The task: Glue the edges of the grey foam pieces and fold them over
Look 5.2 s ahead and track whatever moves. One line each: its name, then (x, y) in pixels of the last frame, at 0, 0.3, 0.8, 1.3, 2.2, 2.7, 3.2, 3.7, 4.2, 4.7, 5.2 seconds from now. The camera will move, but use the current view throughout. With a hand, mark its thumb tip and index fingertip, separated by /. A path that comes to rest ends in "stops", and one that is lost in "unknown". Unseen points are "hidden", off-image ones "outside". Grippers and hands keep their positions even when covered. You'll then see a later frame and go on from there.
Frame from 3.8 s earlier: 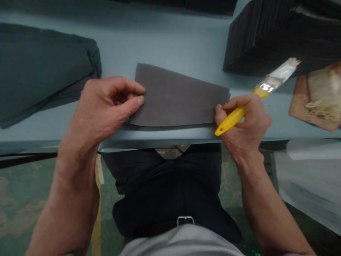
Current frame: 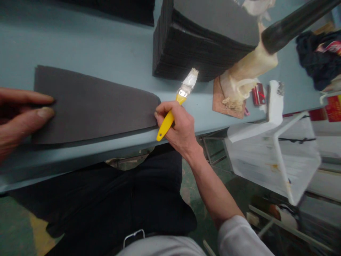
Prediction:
yellow-handled glue brush: (179, 102) (180, 103) (191, 118) (185, 111) (161, 100) (162, 99) (161, 99) stops
grey foam piece: (96, 107) (98, 108) (99, 110) (99, 111) (96, 112) (95, 114) (100, 112) (104, 111) (106, 111) (101, 109) (100, 109)
right hand: (159, 115)/(156, 115) (163, 115)/(158, 113) (165, 123)/(162, 126) (159, 117)/(157, 121) (134, 110)/(136, 110) (141, 110)/(138, 112) (140, 108)/(135, 110) (141, 107)/(134, 109) (141, 105)/(135, 108) (141, 106)/(135, 107) (139, 107)/(134, 112)

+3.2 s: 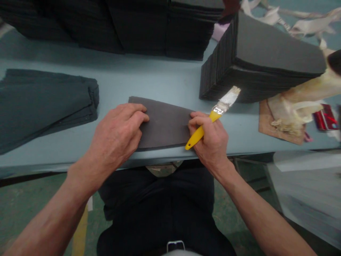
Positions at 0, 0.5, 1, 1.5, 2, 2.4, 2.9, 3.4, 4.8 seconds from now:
yellow-handled glue brush: (213, 117) (211, 118) (211, 117) (212, 117) (211, 118) (198, 119) (199, 123) (198, 123) (209, 138)
left hand: (139, 125)/(148, 122) (155, 124)/(158, 109) (154, 127)/(168, 111) (172, 129)/(176, 113) (174, 130)/(177, 112) (174, 129)/(177, 113) (173, 129)/(175, 113) (173, 131)/(171, 110) (162, 125)/(159, 98)
right hand: (192, 124)/(188, 125) (192, 122)/(187, 124) (194, 121)/(188, 123) (193, 122)/(188, 123) (192, 123)/(186, 126) (184, 127)/(176, 128) (185, 130)/(181, 127) (184, 131)/(181, 127) (193, 141)/(196, 137)

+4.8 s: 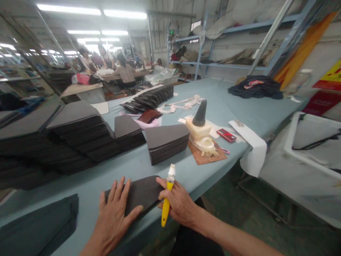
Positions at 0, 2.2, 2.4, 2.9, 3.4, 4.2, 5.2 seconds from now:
yellow-handled glue brush: (168, 193) (180, 168) (153, 177) (76, 207) (52, 222) (116, 192) (167, 175)
grey foam piece: (136, 197) (133, 205) stops
dark grey fabric piece: (40, 229) (30, 244) (27, 248) outside outside (89, 223) (133, 204)
left hand: (136, 202)/(129, 181) (48, 240)/(48, 240) (37, 243)/(42, 243) (36, 255)/(45, 249) outside (56, 244)/(53, 245) (107, 219)/(108, 223)
right hand: (159, 203)/(158, 199) (182, 161)/(181, 166) (150, 171)/(155, 173) (49, 229)/(67, 218) (30, 242)/(43, 233) (110, 206)/(112, 201) (158, 186)/(161, 184)

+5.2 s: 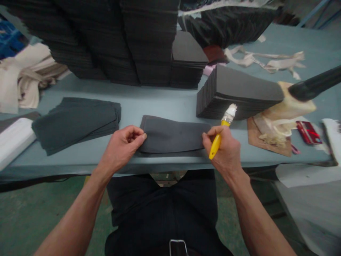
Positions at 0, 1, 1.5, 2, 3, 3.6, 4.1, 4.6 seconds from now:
yellow-handled glue brush: (223, 129) (214, 144) (210, 144) (213, 145) (216, 147) (217, 148) (230, 152) (285, 165)
dark grey fabric piece: (174, 137) (167, 134) stops
left hand: (148, 135)/(144, 139) (149, 158)/(139, 135) (147, 155)/(139, 133) (146, 154)/(138, 131) (144, 153)/(136, 135) (143, 152)/(134, 134) unknown
right hand: (204, 135)/(208, 135) (195, 146)/(203, 142) (190, 146)/(200, 142) (197, 146)/(202, 142) (196, 149)/(202, 147) (198, 150)/(204, 149) (209, 153)/(215, 153) (267, 170)/(265, 160)

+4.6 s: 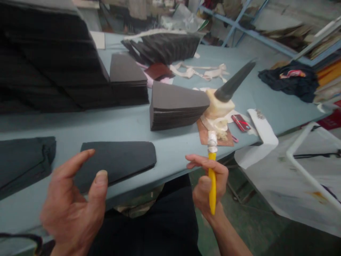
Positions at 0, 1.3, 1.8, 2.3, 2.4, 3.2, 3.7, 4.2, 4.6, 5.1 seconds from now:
yellow-handled glue brush: (213, 169) (272, 120) (246, 115) (261, 121) (259, 122) (272, 124) (239, 115) (239, 115) (250, 116) (246, 127)
left hand: (94, 173)/(82, 141) (180, 97)/(174, 100) (179, 99)/(174, 102) (181, 101)/(173, 102) (182, 101)/(173, 102) (180, 102)/(171, 102) (182, 102)/(172, 102) stops
right hand: (201, 179)/(200, 167) (281, 106)/(256, 119) (241, 109)/(242, 122) (277, 108)/(273, 119) (271, 112)/(271, 121) (280, 112)/(261, 123) (233, 112)/(234, 123) (234, 110)/(234, 121) (247, 107)/(240, 120) (257, 114)/(245, 125)

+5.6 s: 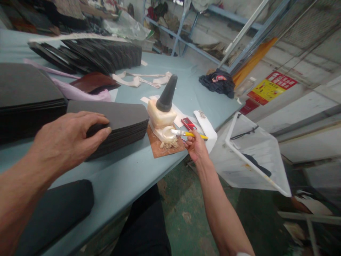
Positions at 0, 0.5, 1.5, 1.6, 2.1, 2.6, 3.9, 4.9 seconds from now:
yellow-handled glue brush: (189, 134) (190, 131) (190, 135) (192, 134) (198, 133) (194, 134) (205, 150) (194, 159)
right hand: (193, 123)/(190, 132) (188, 122)/(187, 130) (186, 134)/(184, 134) (188, 133)/(186, 133) (194, 131)/(193, 132) (192, 132)/(192, 132) (213, 149)/(205, 149) (206, 158)/(193, 159)

